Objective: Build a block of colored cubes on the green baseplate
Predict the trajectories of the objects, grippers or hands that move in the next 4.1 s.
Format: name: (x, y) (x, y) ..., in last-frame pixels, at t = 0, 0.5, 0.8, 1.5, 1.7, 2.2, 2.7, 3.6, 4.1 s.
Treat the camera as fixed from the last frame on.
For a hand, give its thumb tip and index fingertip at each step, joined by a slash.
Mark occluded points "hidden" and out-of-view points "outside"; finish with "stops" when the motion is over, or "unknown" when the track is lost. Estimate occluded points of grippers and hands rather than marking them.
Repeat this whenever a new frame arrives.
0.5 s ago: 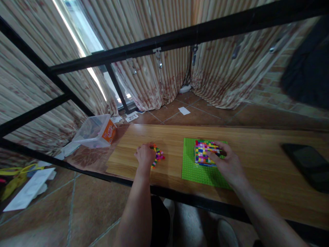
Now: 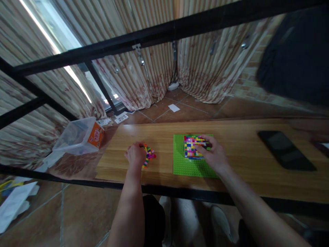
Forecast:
left hand: (141, 149)/(143, 146) (181, 145)/(186, 144) (188, 147)/(191, 145) (183, 145)/(186, 148) (186, 147)/(189, 150) (186, 146)/(188, 149) (187, 145)/(188, 150) (149, 142)/(147, 140) (145, 145)/(146, 146)
right hand: (195, 145)/(199, 137) (202, 139)/(200, 136) (195, 147)/(189, 142) (192, 148)/(187, 146) (193, 148)/(188, 145) (197, 142)/(198, 137) (193, 143)/(196, 135) (198, 141)/(201, 135) (198, 142)/(201, 136)

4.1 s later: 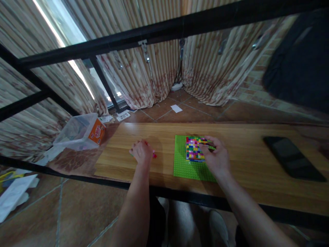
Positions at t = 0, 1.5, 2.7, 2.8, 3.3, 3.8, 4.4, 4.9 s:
small orange brick: hidden hidden hidden hidden hidden (154, 151) (171, 150) (190, 149)
left hand: (146, 144)/(147, 145) (187, 148)/(188, 150) (188, 147)/(188, 148) (187, 148)/(188, 149) (150, 139)/(151, 140) (137, 140)/(137, 142) (161, 146)/(162, 146) (181, 153)/(185, 154)
right hand: (201, 144)/(203, 138) (205, 143)/(204, 138) (204, 145)/(202, 139) (204, 145)/(202, 140) (170, 156)/(164, 152) (157, 153)/(153, 151) (172, 150)/(169, 150) (194, 150)/(190, 150)

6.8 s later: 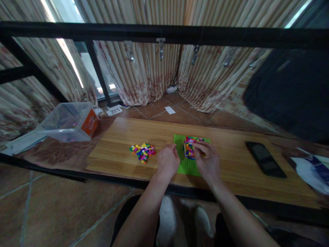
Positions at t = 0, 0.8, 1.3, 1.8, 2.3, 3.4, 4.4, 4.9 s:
small toy brick: hidden hidden hidden (183, 148) (195, 146) (190, 145) hidden hidden
left hand: (174, 150)/(177, 146) (151, 147)/(152, 147) (153, 144)/(155, 143) (185, 151)/(185, 150) (183, 150)/(183, 146) (186, 156)/(189, 150) (153, 153)/(156, 152) (172, 149)/(173, 148)
right hand: (195, 148)/(190, 145) (191, 148)/(185, 147) (191, 148)/(185, 147) (186, 151)/(179, 147) (198, 147)/(192, 147) (192, 148)/(191, 142) (197, 145)/(193, 143) (196, 146)/(190, 143)

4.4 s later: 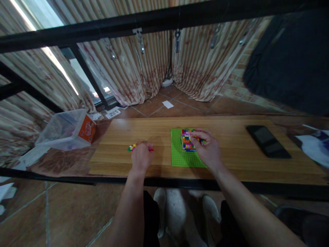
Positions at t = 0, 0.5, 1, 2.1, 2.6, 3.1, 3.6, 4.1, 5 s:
small red brick: hidden (168, 142) (182, 140) (189, 140) hidden hidden hidden hidden hidden
left hand: (151, 151)/(154, 149) (168, 144)/(170, 143) (185, 141)/(183, 141) (182, 146)/(184, 145) (182, 147)/(185, 146) (184, 148)/(186, 144) (174, 145)/(177, 142) (150, 146)/(153, 146) (187, 139)/(185, 145)
right hand: (193, 137)/(189, 135) (190, 138)/(185, 136) (183, 144)/(179, 142) (191, 141)/(190, 139) (193, 138)/(193, 135) (192, 138)/(192, 135) (191, 138)/(192, 136) (197, 136)/(195, 133) (184, 143)/(180, 144)

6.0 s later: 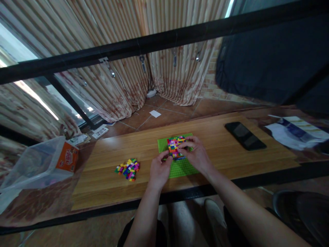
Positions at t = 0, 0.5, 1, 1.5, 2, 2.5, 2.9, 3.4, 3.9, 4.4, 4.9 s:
small yellow brick: hidden hidden hidden hidden (157, 153) (175, 152) (185, 149) (181, 148) hidden hidden hidden
left hand: (172, 157)/(171, 151) (172, 157)/(174, 152) (155, 157)/(156, 152) (121, 169)/(125, 164) (156, 154)/(156, 151) (173, 154)/(173, 148) (169, 156)/(169, 151) (171, 157)/(171, 151) (172, 158)/(173, 152) (163, 158)/(165, 154) (133, 164)/(136, 160)
right hand: (179, 148)/(178, 147) (178, 149)/(180, 146) (179, 148)/(180, 144) (183, 143)/(184, 141) (180, 145)/(178, 144) (178, 152)/(174, 153) (185, 149)/(183, 149) (181, 149)/(182, 146) (180, 148)/(181, 147) (180, 148)/(182, 146) (187, 143)/(188, 142)

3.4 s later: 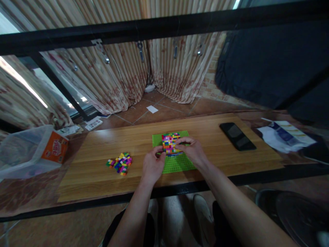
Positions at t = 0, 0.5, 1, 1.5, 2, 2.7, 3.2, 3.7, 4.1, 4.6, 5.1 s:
small lime green brick: hidden hidden hidden hidden hidden (142, 148) (166, 147) (172, 149) (182, 143) (179, 143) (177, 142)
left hand: (164, 153)/(165, 148) (165, 154)/(166, 149) (156, 154)/(158, 150) (126, 158)/(129, 155) (126, 158)/(129, 155) (141, 150)/(142, 147) (167, 150)/(166, 145) (170, 151)/(168, 147) (162, 149)/(162, 147) stops
right hand: (175, 145)/(176, 143) (174, 145)/(175, 144) (174, 145)/(176, 143) (181, 140)/(182, 139) (180, 140)/(181, 139) (177, 139)/(176, 138) (167, 150)/(165, 150) (175, 152)/(170, 151) (184, 145)/(181, 146) (178, 146)/(178, 143) (178, 145)/(178, 142)

